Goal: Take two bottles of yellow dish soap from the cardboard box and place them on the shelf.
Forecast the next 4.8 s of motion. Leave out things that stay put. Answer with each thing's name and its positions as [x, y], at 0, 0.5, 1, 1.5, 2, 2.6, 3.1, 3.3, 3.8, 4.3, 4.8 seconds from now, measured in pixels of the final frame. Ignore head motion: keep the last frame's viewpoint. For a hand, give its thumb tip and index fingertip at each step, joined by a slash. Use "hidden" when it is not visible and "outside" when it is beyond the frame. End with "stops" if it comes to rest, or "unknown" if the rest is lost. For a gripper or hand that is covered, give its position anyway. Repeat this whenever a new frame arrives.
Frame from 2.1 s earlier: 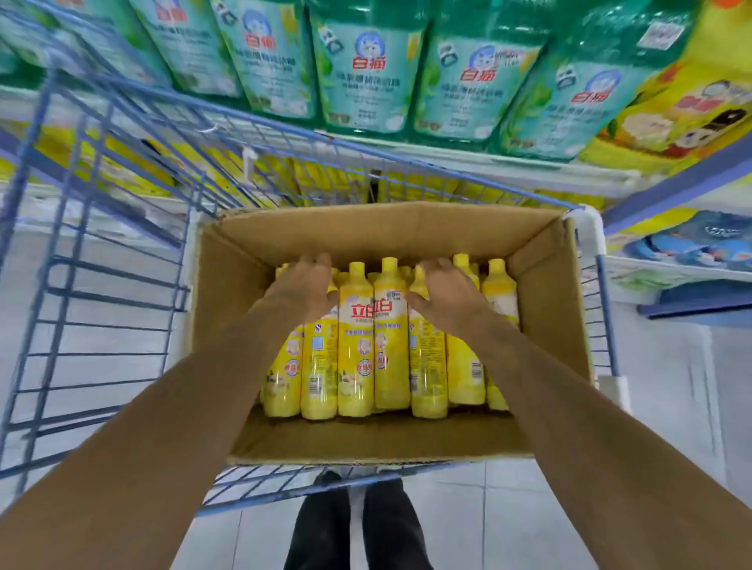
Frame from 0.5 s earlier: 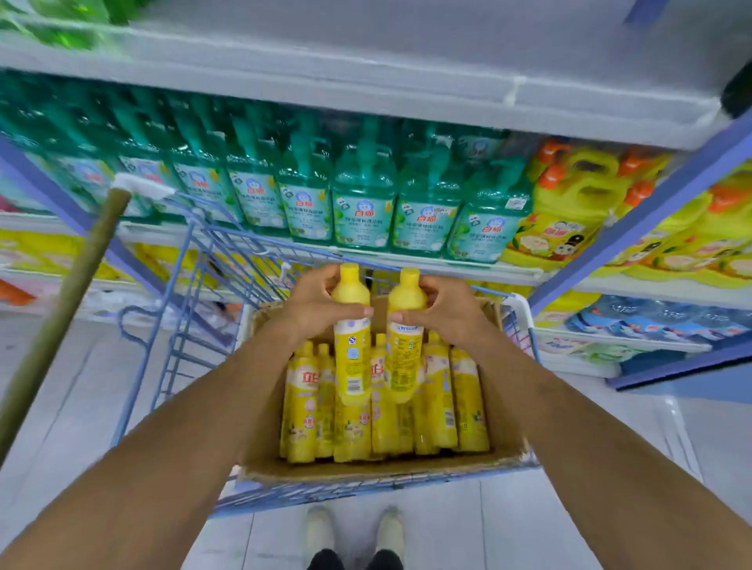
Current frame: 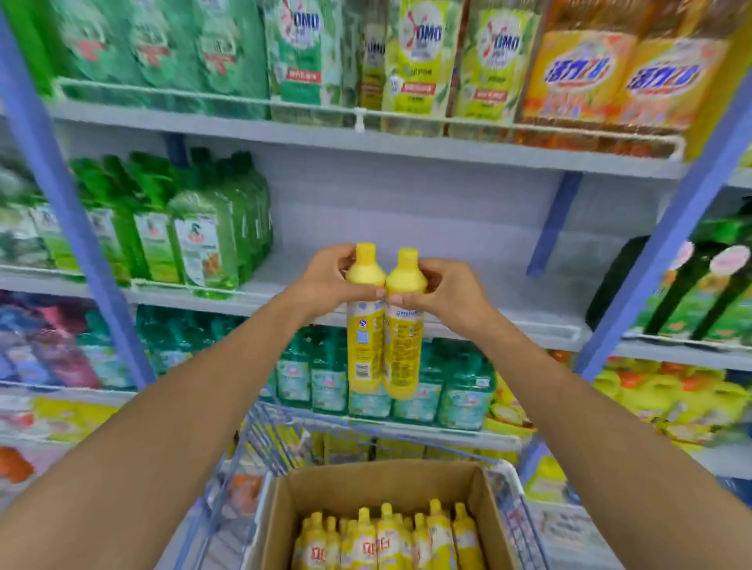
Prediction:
yellow dish soap bottle: [365, 320] [383, 230] [387, 239] [382, 249] [381, 248] [381, 246] [381, 249] [382, 249] [382, 249] [378, 242] [377, 227]
yellow dish soap bottle: [404, 324] [416, 238] [413, 243] [410, 252] [410, 251] [409, 250] [409, 250] [409, 252] [409, 251] [406, 245] [401, 230]
left hand: [379, 295]/[367, 267] [394, 211]/[383, 189] [402, 230]/[388, 213] [387, 281]/[384, 260] [393, 284]/[378, 267] [386, 294]/[379, 273] [386, 291]/[377, 272] [386, 290]/[376, 273] [384, 288]/[375, 272] [386, 278]/[367, 269] [383, 265]/[371, 255]
right hand: [391, 299]/[401, 280] [400, 218]/[412, 208] [397, 226]/[413, 212] [399, 276]/[409, 261] [394, 281]/[408, 268] [396, 283]/[405, 267] [394, 283]/[402, 267] [391, 282]/[408, 274] [394, 284]/[405, 272] [387, 276]/[407, 272] [383, 255]/[398, 257]

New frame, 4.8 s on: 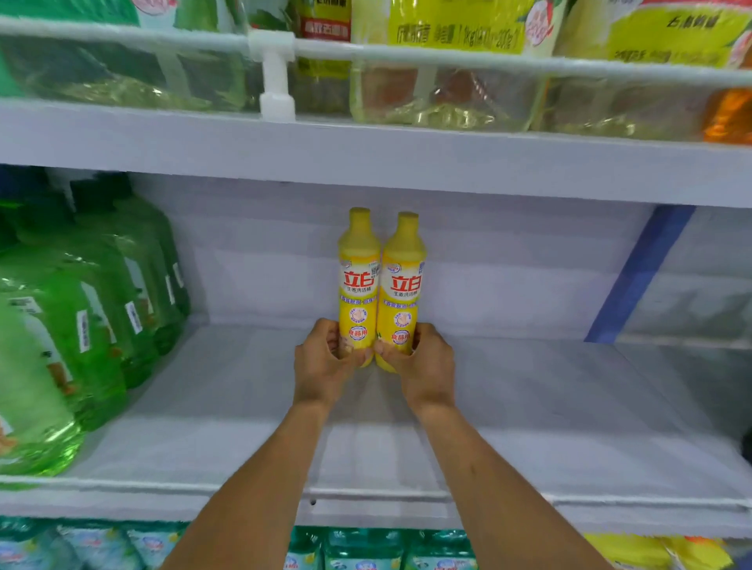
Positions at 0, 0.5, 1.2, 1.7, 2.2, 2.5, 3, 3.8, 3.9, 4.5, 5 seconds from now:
yellow dish soap bottle: [358, 288] [357, 279] [358, 277] [358, 275] [359, 278] [358, 260] stops
yellow dish soap bottle: [399, 291] [396, 280] [396, 280] [396, 278] [396, 279] [394, 261] stops
left hand: [372, 354]/[350, 336] [371, 342]/[351, 320] [370, 340]/[351, 318] [369, 339]/[351, 317] [365, 342]/[346, 325] [359, 388]/[345, 340] outside/[330, 568] outside outside outside outside
right hand: [371, 343]/[396, 335] [369, 340]/[393, 329] [370, 336]/[394, 326] [372, 336]/[395, 325] [380, 337]/[402, 327] [402, 380]/[421, 338] outside/[448, 546] outside outside outside outside

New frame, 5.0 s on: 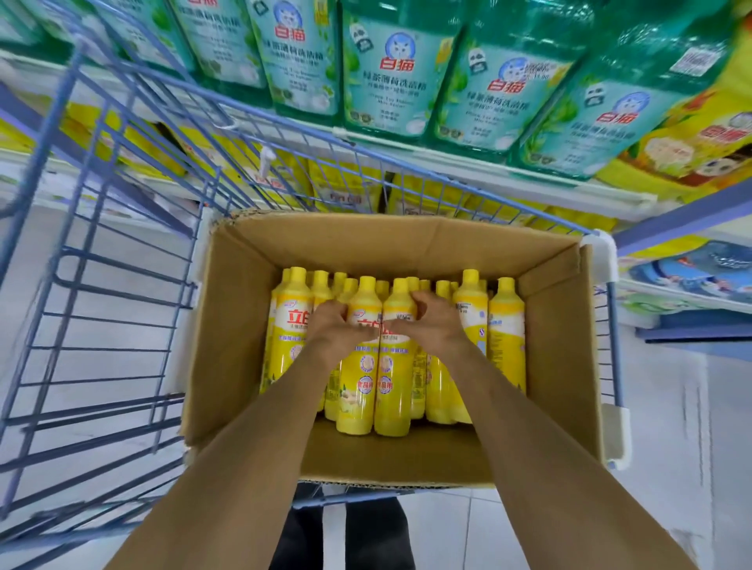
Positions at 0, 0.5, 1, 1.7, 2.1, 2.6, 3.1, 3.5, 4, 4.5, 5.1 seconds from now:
yellow dish soap bottle: [360, 357] [360, 376] [365, 357] hidden hidden hidden hidden hidden hidden hidden hidden
yellow dish soap bottle: [396, 358] [396, 378] [415, 360] hidden hidden hidden hidden hidden hidden hidden hidden
left hand: [381, 335]/[358, 320] [376, 389]/[360, 372] [377, 380]/[360, 342] unknown
right hand: [383, 325]/[406, 299] [380, 354]/[397, 345] [400, 335]/[426, 316] unknown

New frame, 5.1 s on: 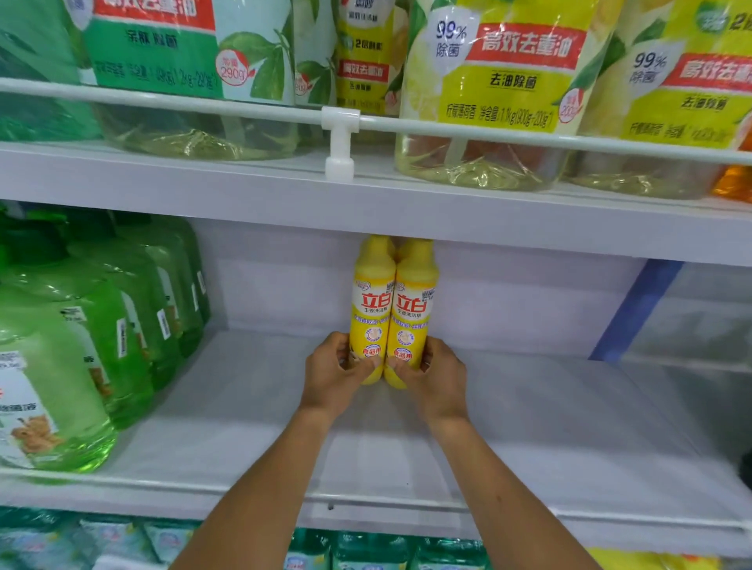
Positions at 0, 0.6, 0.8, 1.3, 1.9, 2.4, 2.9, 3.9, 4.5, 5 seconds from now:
yellow dish soap bottle: [371, 311] [372, 309] [372, 310] [376, 255] stops
yellow dish soap bottle: [410, 314] [411, 312] [411, 314] [417, 257] stops
left hand: [378, 360]/[364, 345] [378, 360]/[363, 345] [380, 361]/[365, 346] [361, 386]/[340, 342] outside/[335, 528] outside outside outside outside outside
right hand: [390, 358]/[404, 345] [388, 357]/[405, 342] [386, 357]/[405, 341] [405, 374]/[432, 328] outside/[434, 532] outside outside outside outside outside

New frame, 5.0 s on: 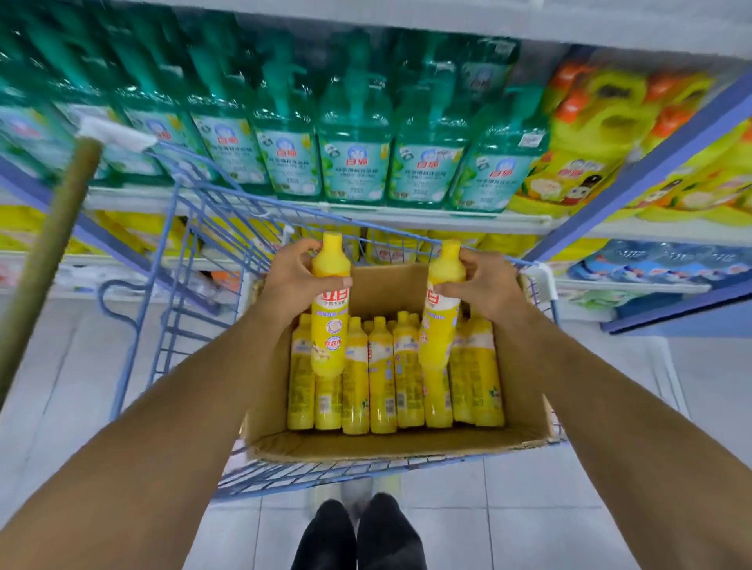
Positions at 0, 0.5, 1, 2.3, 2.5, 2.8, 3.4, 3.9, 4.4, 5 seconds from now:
yellow dish soap bottle: [330, 306] [292, 9] hidden outside outside outside outside outside outside outside
yellow dish soap bottle: [441, 306] [445, 56] outside outside outside outside outside outside outside outside
left hand: [348, 286]/[326, 257] outside unknown
right hand: [430, 289]/[442, 270] [434, 32]/outside outside outside outside outside outside outside outside outside

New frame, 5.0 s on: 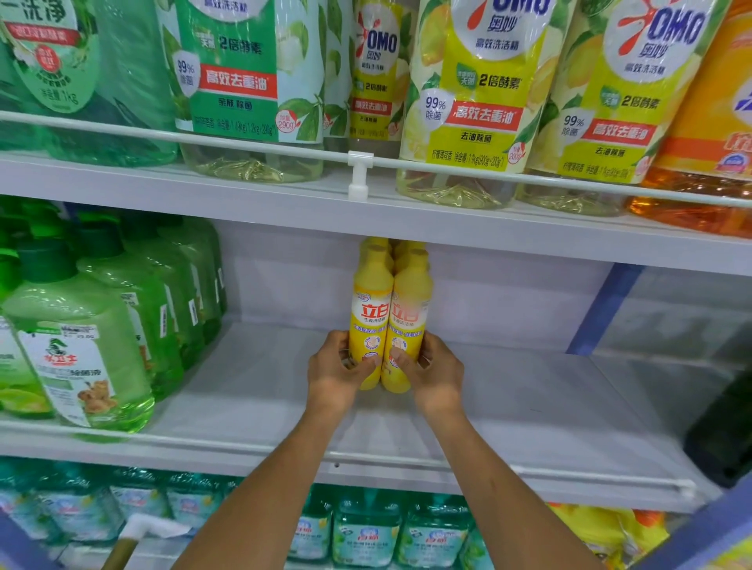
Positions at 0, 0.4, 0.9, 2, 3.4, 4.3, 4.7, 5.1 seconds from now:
yellow dish soap bottle: [408, 322] [405, 324] [414, 338] stops
left hand: [381, 361]/[360, 342] [384, 357]/[352, 345] [375, 472]/[354, 392] outside outside outside outside [455, 498]/[445, 411]
right hand: [391, 352]/[405, 338] [394, 344]/[417, 336] [403, 447]/[420, 397] outside outside outside outside [485, 491]/[508, 450]

